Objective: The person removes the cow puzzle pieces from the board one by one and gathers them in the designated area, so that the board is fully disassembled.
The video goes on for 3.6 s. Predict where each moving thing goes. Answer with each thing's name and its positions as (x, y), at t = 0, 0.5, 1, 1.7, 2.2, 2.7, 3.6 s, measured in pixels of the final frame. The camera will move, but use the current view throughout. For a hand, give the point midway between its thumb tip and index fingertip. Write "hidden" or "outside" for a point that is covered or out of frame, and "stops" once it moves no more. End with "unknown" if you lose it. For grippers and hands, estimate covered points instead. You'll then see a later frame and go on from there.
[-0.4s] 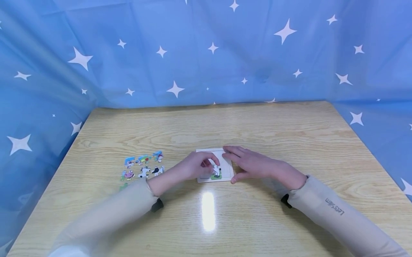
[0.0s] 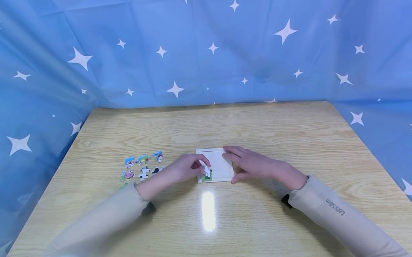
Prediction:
white and green cow puzzle piece: (207, 173) (195, 176) (185, 174) (173, 178) (165, 182) (159, 185) (158, 185)
left hand: (211, 170) (200, 173) (189, 171) (177, 175) (169, 180) (165, 183) (159, 184)

